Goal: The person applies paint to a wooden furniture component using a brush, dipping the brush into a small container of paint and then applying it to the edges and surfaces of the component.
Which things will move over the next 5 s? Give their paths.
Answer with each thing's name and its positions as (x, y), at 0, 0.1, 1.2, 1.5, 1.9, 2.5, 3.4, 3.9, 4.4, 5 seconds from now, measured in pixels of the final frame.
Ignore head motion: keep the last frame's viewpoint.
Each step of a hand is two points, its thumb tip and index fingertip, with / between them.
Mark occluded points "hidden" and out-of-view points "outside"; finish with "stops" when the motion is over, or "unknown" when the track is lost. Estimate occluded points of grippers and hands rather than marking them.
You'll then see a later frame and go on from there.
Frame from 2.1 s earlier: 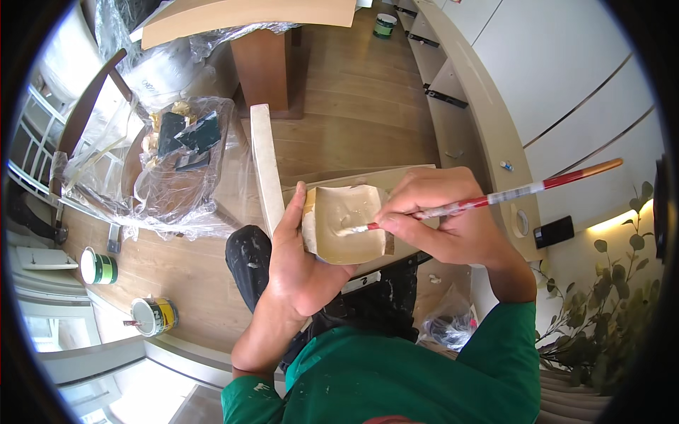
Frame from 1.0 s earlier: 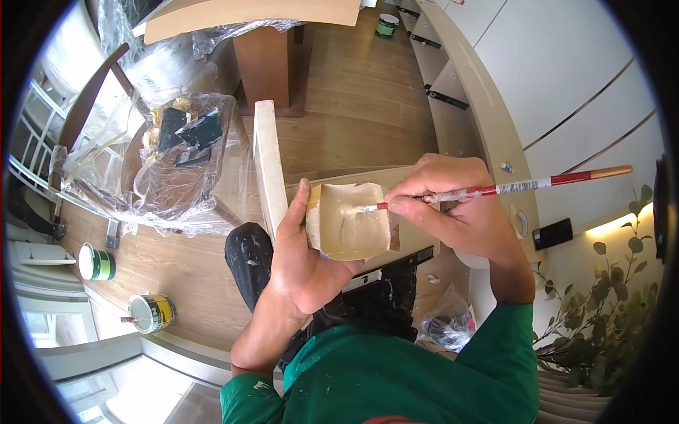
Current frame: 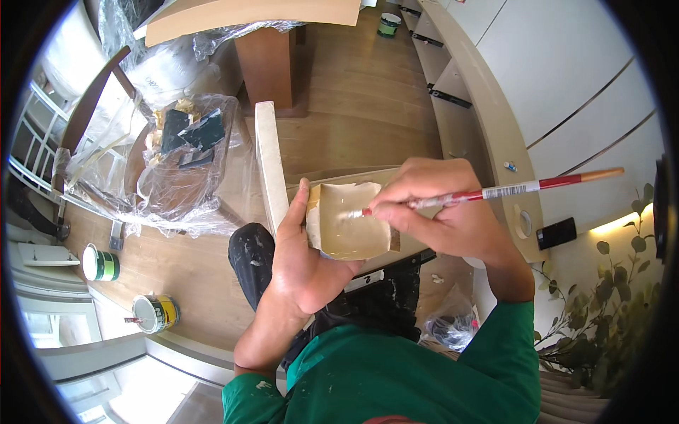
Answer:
small square paint container: (350, 220) (353, 220) (356, 219) (356, 218) (355, 220) (351, 194) (347, 183) (339, 189) stops
long red-handled paintbrush: (486, 194) (498, 192) (512, 165) (499, 170) (506, 190) (516, 174) (467, 98) (466, 110) (473, 120) (473, 122)
left hand: (304, 183)/(357, 178) (305, 183)/(358, 178) (307, 182)/(361, 181) (306, 180)/(360, 178) (306, 184)/(359, 181) (294, 155)/(361, 153) (303, 142)/(358, 149) (285, 150)/(346, 152) (279, 157)/(341, 152) (279, 153)/(354, 150)
right hand: (387, 207)/(381, 201) (387, 205)/(385, 201) (400, 231)/(404, 228) (397, 206)/(395, 204) (395, 228)/(401, 219) (435, 194)/(426, 177) (391, 126)/(382, 129) (380, 133)/(383, 139) (377, 149)/(382, 148) (390, 168)/(395, 171)

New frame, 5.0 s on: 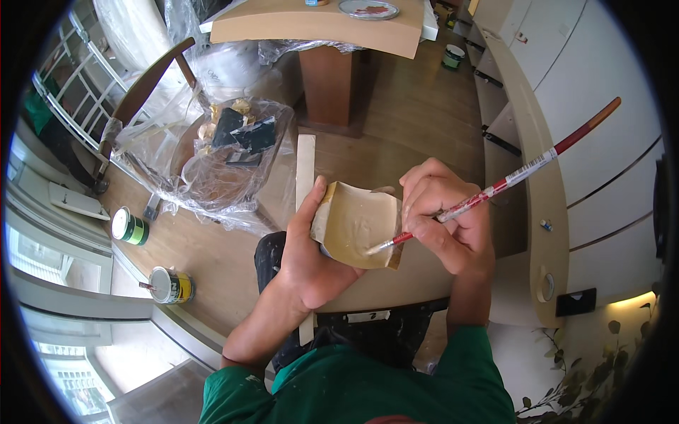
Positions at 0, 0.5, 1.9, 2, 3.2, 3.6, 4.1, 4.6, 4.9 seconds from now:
long red-handled paintbrush: (501, 185) (520, 222) (489, 168) (488, 163) (523, 211) (510, 202) (509, 191) (504, 193) (498, 191)
right hand: (409, 219)/(415, 221) (413, 205)/(426, 209) (421, 213)/(424, 216) (416, 214)/(421, 217) (413, 207)/(425, 214) (401, 233)/(410, 234) (406, 209)/(414, 212) (392, 202)/(403, 203) (390, 214)/(400, 213)

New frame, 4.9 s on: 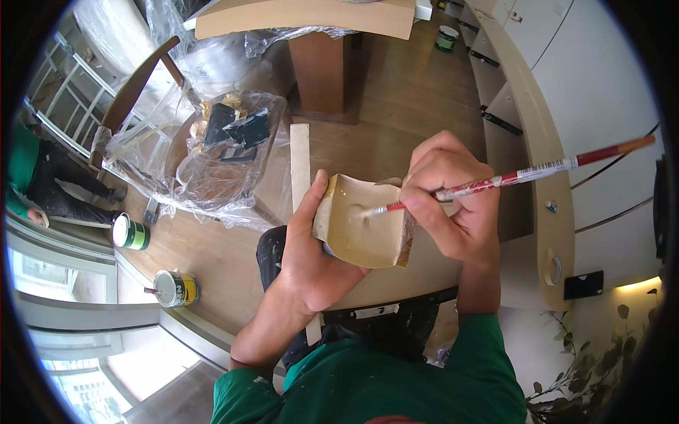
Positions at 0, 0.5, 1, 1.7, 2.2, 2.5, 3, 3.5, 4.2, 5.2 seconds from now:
small square paint container: (364, 222) (362, 222) (362, 221) (364, 220) (366, 220) (366, 219) (366, 219) (365, 220) (364, 223) (350, 243)
long red-handled paintbrush: (511, 178) (509, 197) (502, 200) (521, 232) (536, 221) (534, 224) (523, 201) (515, 189) (540, 242) (533, 193)
left hand: (319, 175)/(374, 179) (314, 174)/(379, 181) (314, 176)/(375, 180) (312, 173)/(388, 177) (320, 172)/(391, 179) (321, 170)/(388, 177) (320, 170)/(386, 178) (316, 172)/(390, 180) (314, 175)/(390, 180) (291, 195)/(376, 198)
right hand: (394, 207)/(406, 205) (401, 211)/(411, 209) (380, 212)/(396, 208) (404, 209)/(428, 211) (409, 209)/(434, 215) (406, 208)/(431, 208) (406, 214)/(421, 214) (403, 212)/(415, 210) (478, 251)/(477, 240) (472, 207)/(464, 201)

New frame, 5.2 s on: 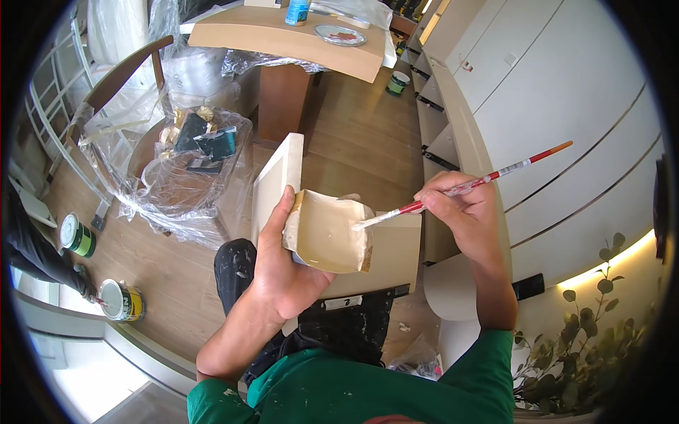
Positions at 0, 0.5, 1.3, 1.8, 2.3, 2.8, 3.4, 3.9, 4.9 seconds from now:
small square paint container: (329, 232) (323, 235) (320, 235) (316, 237) (318, 238) (316, 234) (321, 233) (327, 235) (337, 241)
long red-handled paintbrush: (467, 185) (452, 189) (454, 197) (443, 212) (446, 214) (438, 225) (444, 228) (472, 228) (466, 195)
left hand: (285, 189)/(349, 198) (278, 188)/(346, 197) (276, 190)/(345, 199) (271, 191)/(341, 200) (272, 192)/(343, 199) (276, 192)/(339, 195) (276, 189)/(342, 196) (284, 190)/(346, 198) (293, 197)/(348, 207)
right hand: (425, 197)/(419, 195) (421, 201)/(415, 189) (423, 213)/(427, 202) (412, 226)/(415, 220) (432, 223)/(435, 206) (418, 227)/(417, 215) (428, 230)/(428, 222) (438, 235)/(441, 225) (399, 219)/(398, 214)

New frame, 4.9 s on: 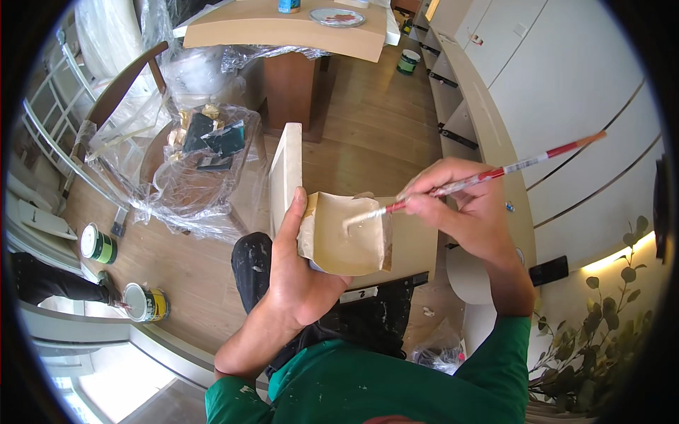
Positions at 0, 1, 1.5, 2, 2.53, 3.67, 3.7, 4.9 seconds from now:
small square paint container: (345, 233) (343, 237) (335, 233) (333, 233) (318, 174) (316, 190) (316, 190) (294, 195)
long red-handled paintbrush: (480, 178) (475, 180) (494, 189) (488, 207) (468, 264) (441, 275) (443, 273) (454, 269)
left hand: (294, 190)/(355, 196) (293, 189)/(361, 199) (284, 188)/(352, 195) (282, 187)/(345, 190) (278, 141)/(332, 137) (293, 151)/(343, 154) (292, 151)/(343, 154) (264, 152)/(324, 154)
right hand: (407, 207)/(406, 202) (427, 203)/(424, 193) (451, 208)/(452, 194) (444, 224)/(446, 214) (467, 256)/(456, 243) (423, 252)/(429, 234) (424, 251)/(430, 233) (434, 248)/(442, 231)

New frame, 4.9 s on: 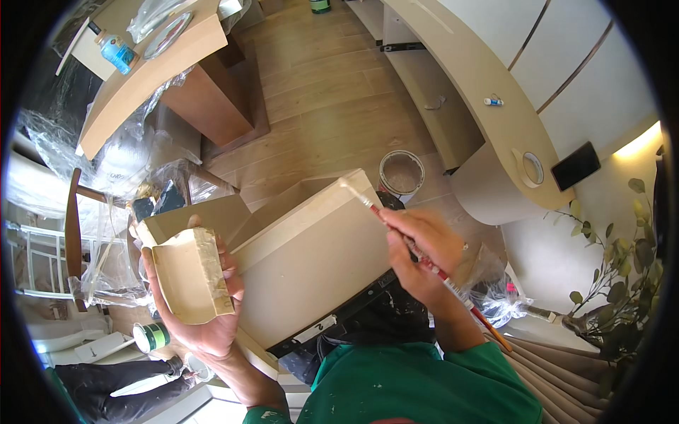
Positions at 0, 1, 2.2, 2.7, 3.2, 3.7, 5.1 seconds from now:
long red-handled paintbrush: (424, 261) (424, 265) (454, 246) (459, 234) (460, 241) (471, 225) (470, 223)
right hand: (389, 239)/(385, 216) (393, 239)/(383, 221) (411, 225)/(406, 204) (415, 214)/(407, 195) (415, 216)/(409, 196) (421, 204)/(415, 188) (420, 205)/(414, 190)

